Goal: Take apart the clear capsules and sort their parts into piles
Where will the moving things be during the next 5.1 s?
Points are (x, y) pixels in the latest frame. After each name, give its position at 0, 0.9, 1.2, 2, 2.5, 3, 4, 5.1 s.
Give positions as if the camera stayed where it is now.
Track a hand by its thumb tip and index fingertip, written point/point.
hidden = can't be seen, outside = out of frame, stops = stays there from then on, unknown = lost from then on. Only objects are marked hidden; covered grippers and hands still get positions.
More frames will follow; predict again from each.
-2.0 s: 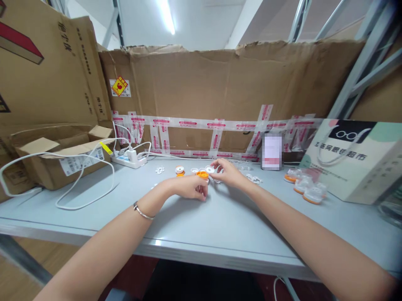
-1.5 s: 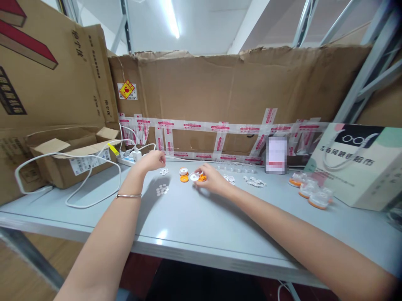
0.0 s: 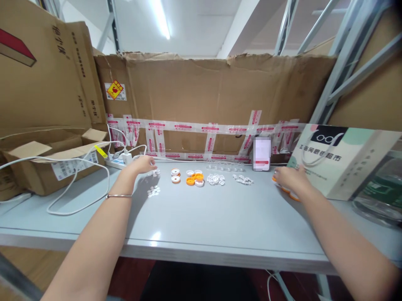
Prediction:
clear capsule dome: (278, 174) (210, 188) (209, 190) (209, 195) (213, 185) (253, 168) (240, 167) hidden
orange capsule ring: (276, 180) hidden hidden hidden (204, 205) (203, 204) (203, 205) (204, 201)
white plastic holder stem: hidden hidden hidden hidden (204, 199) (203, 198) (204, 199) (210, 184)
left hand: (156, 168)/(155, 167) (164, 160)/(162, 160) (199, 205)/(197, 195) (208, 212)/(203, 205) (207, 215)/(200, 205) (208, 216)/(197, 203) (208, 217)/(198, 204) (207, 210)/(206, 204)
right hand: (275, 176)/(274, 176) (201, 196)/(208, 189) (199, 197)/(211, 192) (200, 203)/(209, 198) (207, 189)/(208, 182) (248, 171)/(251, 166) (239, 161)/(240, 163) (205, 189)/(209, 195)

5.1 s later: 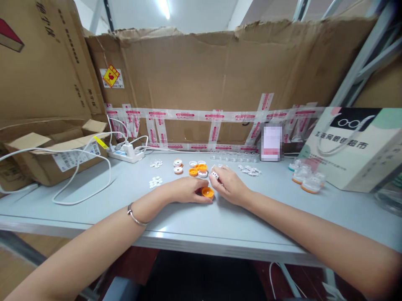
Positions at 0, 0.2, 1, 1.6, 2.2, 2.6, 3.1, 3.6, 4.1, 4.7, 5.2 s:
white plastic holder stem: (214, 175) (212, 173) (213, 168) (211, 167) (210, 172) (210, 173) (210, 174) (206, 166) (208, 166) stops
small white perforated basket: hidden hidden (216, 167) (212, 166) (212, 172) (212, 174) (213, 174) (228, 162) (224, 166) hidden hidden
left hand: (211, 202)/(209, 195) (214, 204)/(204, 195) (208, 171)/(216, 166) (209, 170)/(214, 163) (208, 173)/(212, 174) (208, 174)/(212, 174) (212, 176)/(215, 172) (205, 168)/(211, 165) (207, 169)/(210, 168) (209, 172)/(208, 167) (205, 169)/(211, 164)
right hand: (209, 180)/(213, 187) (209, 177)/(214, 182) (210, 172)/(210, 174) (213, 170)/(205, 169) (211, 170)/(205, 171) (211, 170)/(205, 173) (212, 176)/(212, 177) (231, 164)/(228, 164) (223, 161)/(222, 164) (209, 168)/(207, 171) (213, 166)/(205, 164)

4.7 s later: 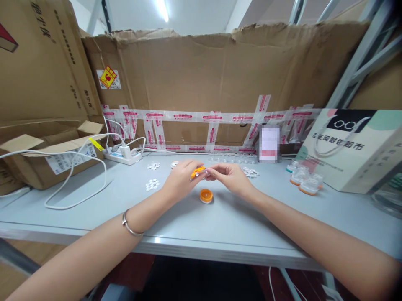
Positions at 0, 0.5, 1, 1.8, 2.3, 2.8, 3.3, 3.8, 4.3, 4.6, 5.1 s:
orange capsule ring: (207, 196) (207, 196) (207, 196) (207, 196) (207, 196) (207, 196) (207, 196) (207, 196) (206, 195) (205, 193) (206, 181)
white round base disc: (207, 201) (207, 201) (207, 201) (207, 201) (207, 201) (207, 201) (207, 201) (207, 201) (206, 201) (205, 199) (201, 195)
white plastic holder stem: (207, 171) (207, 170) (207, 171) (208, 169) (203, 170) (208, 174) (233, 158) hidden hidden hidden hidden
small white perforated basket: hidden (208, 170) (208, 171) (211, 172) (224, 171) (224, 173) (225, 177) (225, 177) hidden hidden hidden
left hand: (206, 174)/(205, 169) (202, 171)/(208, 166) (200, 173)/(208, 168) (201, 174)/(208, 175) (200, 173)/(206, 174) (205, 175)/(205, 177) (202, 175)/(201, 176) (200, 175)/(201, 178) (209, 208)/(205, 192) (211, 203)/(204, 194) (202, 201)/(203, 194)
right hand: (207, 170)/(205, 173) (210, 168)/(202, 166) (210, 169)/(203, 166) (211, 168)/(211, 171) (223, 168)/(223, 171) (208, 177)/(202, 175) (234, 157)/(236, 159) (238, 159)/(243, 162) (211, 203)/(208, 188) (207, 201)/(208, 192) (207, 185)/(209, 182)

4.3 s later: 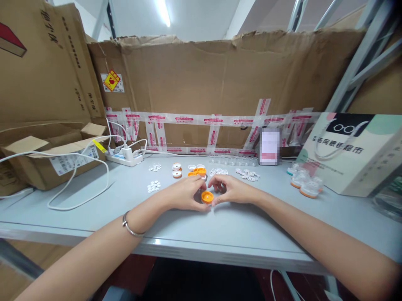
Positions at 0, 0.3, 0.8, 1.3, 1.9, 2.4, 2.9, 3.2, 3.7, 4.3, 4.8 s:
orange capsule ring: (207, 197) (206, 195) (207, 183) stops
white round base disc: (207, 203) (206, 201) (202, 198) (204, 198) (203, 197) (203, 198) (202, 197) stops
small white plastic gear: hidden hidden hidden hidden hidden hidden hidden hidden hidden (203, 194) (202, 180)
left hand: (210, 210)/(207, 194) (213, 205)/(205, 196) (203, 203)/(204, 196) (206, 200)/(207, 192) (201, 197)/(200, 199) (197, 196)/(193, 201) (161, 182)/(163, 184) (170, 182)/(169, 183) (204, 200)/(201, 194) (203, 199)/(202, 193) (201, 182)/(200, 183)
right hand: (213, 205)/(209, 190) (208, 203)/(209, 194) (208, 188)/(210, 184) (209, 181)/(209, 175) (202, 204)/(205, 196) (203, 204)/(207, 197) (205, 203)/(207, 196) (205, 203)/(205, 196) (204, 197)/(202, 198) (204, 193)/(207, 191) (206, 182)/(206, 184)

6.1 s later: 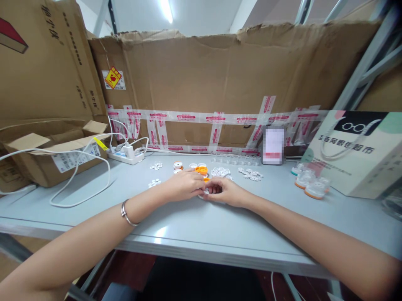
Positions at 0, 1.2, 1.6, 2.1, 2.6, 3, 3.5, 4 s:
white round base disc: (204, 194) (203, 194) (204, 179) (177, 169) stops
left hand: (205, 191)/(203, 191) (198, 177)/(197, 177) (171, 150)/(170, 151) (141, 166)/(143, 168) (142, 172)/(143, 174) (158, 166)/(151, 169) (199, 195)/(201, 187) (197, 194)/(199, 193)
right hand: (203, 197)/(203, 193) (205, 199)/(202, 191) (207, 183)/(204, 177) (177, 171)/(178, 168) (184, 169)/(185, 164) (275, 160)/(277, 161) unknown

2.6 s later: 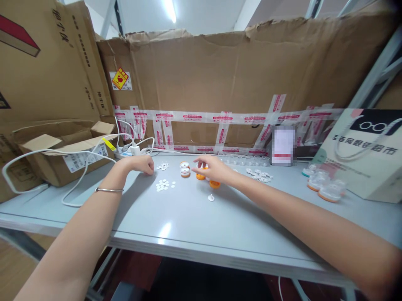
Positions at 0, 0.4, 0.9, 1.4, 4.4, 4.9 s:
clear capsule with orange base: (330, 192) (330, 192) hidden hidden (223, 194) (223, 194)
left hand: (150, 173)/(150, 175) (165, 167)/(158, 170) (209, 198)/(210, 189) (206, 196)/(208, 194) unknown
right hand: (192, 170)/(193, 165) (287, 161)/(289, 163) unknown

